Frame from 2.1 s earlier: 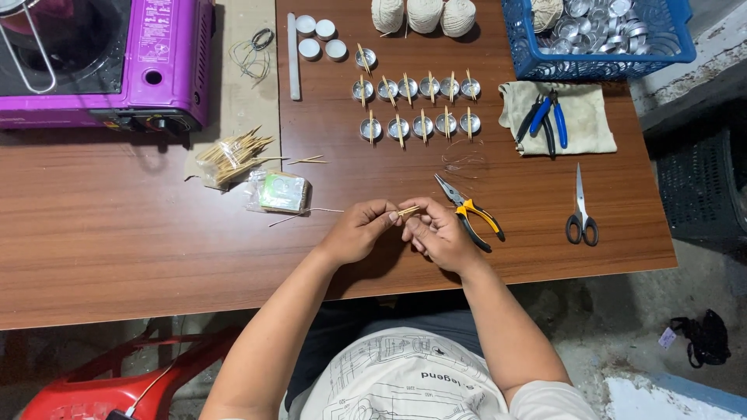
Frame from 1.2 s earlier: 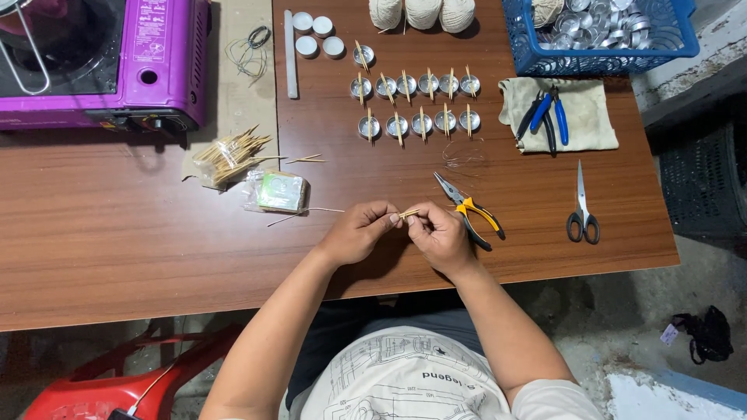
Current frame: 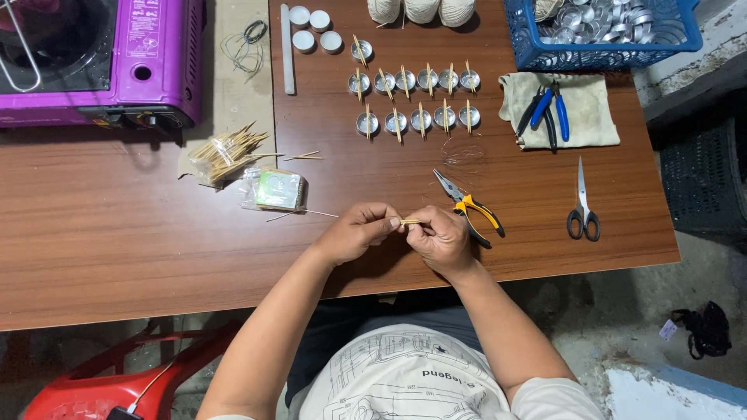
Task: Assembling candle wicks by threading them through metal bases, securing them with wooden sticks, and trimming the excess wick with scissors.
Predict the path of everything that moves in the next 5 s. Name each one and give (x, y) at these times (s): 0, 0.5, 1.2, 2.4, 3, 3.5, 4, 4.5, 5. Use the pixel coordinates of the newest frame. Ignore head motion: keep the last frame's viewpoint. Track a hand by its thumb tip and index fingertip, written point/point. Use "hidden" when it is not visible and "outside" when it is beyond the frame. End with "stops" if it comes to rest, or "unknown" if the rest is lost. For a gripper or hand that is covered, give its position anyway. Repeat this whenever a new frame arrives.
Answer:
pair of wooden sticks clamping a wick: (409, 222) (403, 222) (404, 214) (409, 209) (405, 206) (399, 200) (403, 202) stops
black-handled scissors: (582, 205) (582, 205) (582, 205) (582, 205) (582, 205) (582, 205) (585, 208) (587, 209) (456, 255)
left hand: (398, 221)/(398, 231) (394, 211)/(395, 209) (397, 217)/(407, 218) (393, 217)/(395, 215) (391, 215)/(394, 211) (396, 210)/(387, 195) (398, 214)/(399, 189) (397, 215)/(388, 213) (401, 215)/(405, 206)
right hand: (408, 220)/(403, 220) (407, 221)/(402, 222) (402, 209)/(407, 216) (415, 213)/(417, 220) (418, 209)/(410, 203) (551, 200)/(557, 180) (578, 228)/(589, 205) (576, 235)/(588, 206) (446, 278)/(450, 271)

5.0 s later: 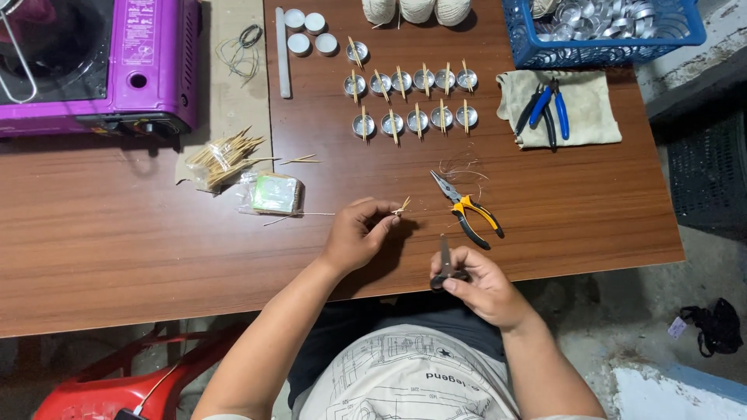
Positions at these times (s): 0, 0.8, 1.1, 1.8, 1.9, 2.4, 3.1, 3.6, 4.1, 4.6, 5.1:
black-handled scissors: (446, 265) (417, 258) (411, 269) (422, 265) (422, 265) (424, 263) (423, 263) (426, 261) (571, 206) (584, 212) (580, 206)
left hand: (399, 218)/(402, 209) (392, 220)/(390, 215) (392, 219)/(390, 215) (392, 221)/(389, 219) (392, 222)/(389, 219) (392, 222)/(389, 220) (393, 224)/(392, 221) (392, 221)/(390, 219) (396, 223)/(394, 193) (397, 223)/(402, 209) (394, 227)/(404, 218)
right hand: (444, 282)/(448, 275) (459, 274)/(422, 253) (438, 295)/(414, 260) (427, 295)/(412, 278) (426, 295)/(412, 278) (423, 290)/(413, 274) (420, 292)/(412, 275) (421, 293)/(417, 273) (550, 228)/(570, 231) (581, 229)/(583, 225) (587, 223)/(584, 213)

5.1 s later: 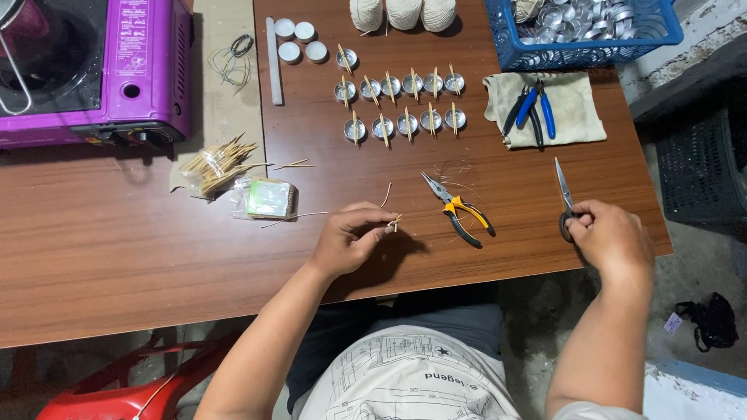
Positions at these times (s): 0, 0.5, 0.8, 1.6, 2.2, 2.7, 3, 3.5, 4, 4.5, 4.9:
black-handled scissors: (567, 203) (569, 205) (569, 203) (497, 250) (421, 274) (411, 258) (410, 258) (410, 258) (418, 257) (567, 206) (562, 205)
right hand: (575, 220)/(572, 211) (483, 231)/(481, 219) (572, 225)/(577, 201) (466, 288)/(463, 251) (406, 301)/(407, 293) (396, 280)/(397, 272) (397, 281)/(396, 274) (395, 281)/(396, 277) (402, 286)/(405, 276) (547, 220)/(578, 223) (548, 225)/(572, 225)

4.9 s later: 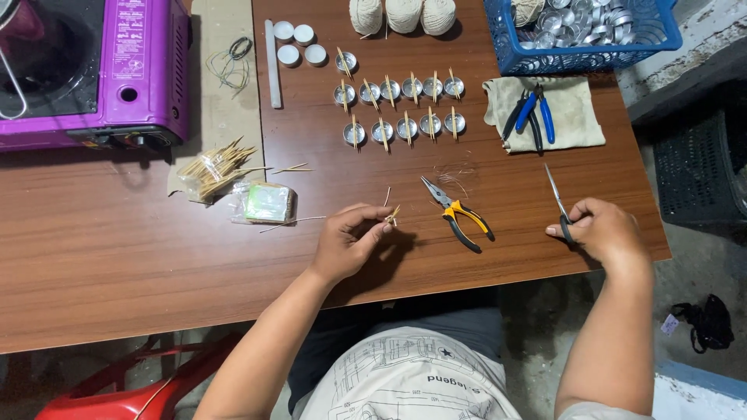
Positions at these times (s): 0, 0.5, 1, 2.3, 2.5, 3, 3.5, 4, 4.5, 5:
pair of wooden sticks clamping a wick: (392, 216) (396, 218) (396, 221) (405, 231) (404, 231) (397, 227) (399, 229) (399, 228) stops
left hand: (390, 226)/(394, 211) (390, 231)/(393, 215) (395, 233)/(395, 218) (396, 235)/(399, 229) (396, 235)/(399, 229) (398, 240)/(398, 232) (400, 242)/(400, 233) (399, 241)/(399, 231) (396, 233)/(394, 224) (394, 233)/(393, 226)
right hand: (547, 230)/(571, 229) (560, 228)/(565, 223) (419, 227)/(411, 217) (408, 228)/(407, 233) (409, 227)/(408, 233) (401, 227)/(400, 229) (400, 232)/(402, 237) (401, 232)/(403, 237) (397, 226)/(404, 221) (397, 226)/(399, 228)

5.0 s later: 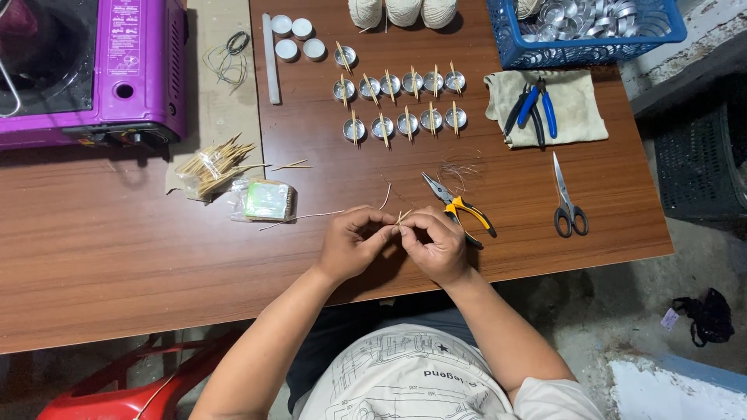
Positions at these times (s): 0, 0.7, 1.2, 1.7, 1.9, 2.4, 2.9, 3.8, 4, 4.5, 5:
yellow and black needle-nose pliers: (454, 205) (454, 205) (454, 205) (454, 205) (454, 205) (454, 205) (454, 205) (540, 249) (493, 254) (458, 251) (456, 255)
left hand: (397, 230)/(395, 222) (399, 236)/(399, 226) (402, 241)/(404, 230) (404, 242)/(408, 233) (405, 245)/(407, 236) (397, 234)/(399, 228) (397, 233)/(397, 228) (393, 234)/(396, 231) (394, 235)/(395, 229) (395, 238)/(396, 231) (400, 242)/(402, 233)
right hand: (400, 223)/(401, 224) (412, 222)/(409, 216) (412, 224)/(411, 227) (413, 226)/(414, 232) (411, 228)/(413, 233) (422, 225)/(415, 222) (461, 238)/(472, 223) (576, 257)/(556, 276) (528, 265)/(508, 278) (492, 265)/(491, 277) (493, 263)/(490, 279)

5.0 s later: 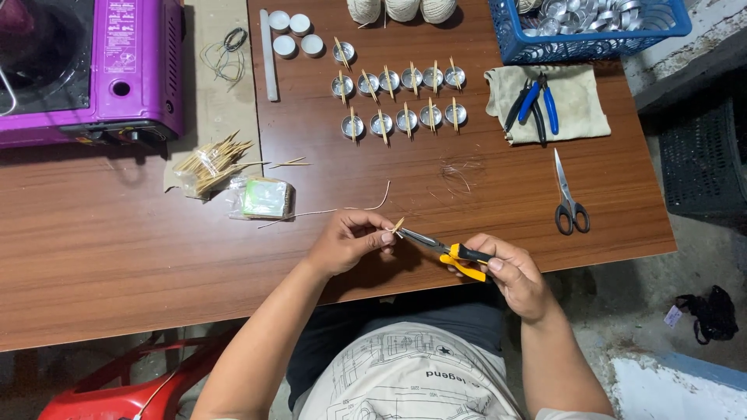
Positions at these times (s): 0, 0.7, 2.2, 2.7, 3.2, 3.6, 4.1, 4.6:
pair of wooden sticks clamping a wick: (397, 226) (398, 228) (395, 224) (397, 229) (398, 236) (388, 240) (382, 240) (379, 241)
yellow and black needle-nose pliers: (452, 253) (450, 252) (434, 248) (430, 260) (427, 268) (409, 272) stops
right hand: (490, 261)/(487, 277) (491, 262)/(487, 277) (471, 249)/(459, 257) (456, 266)/(426, 245) (413, 283)/(408, 273) (392, 287)/(394, 286) stops

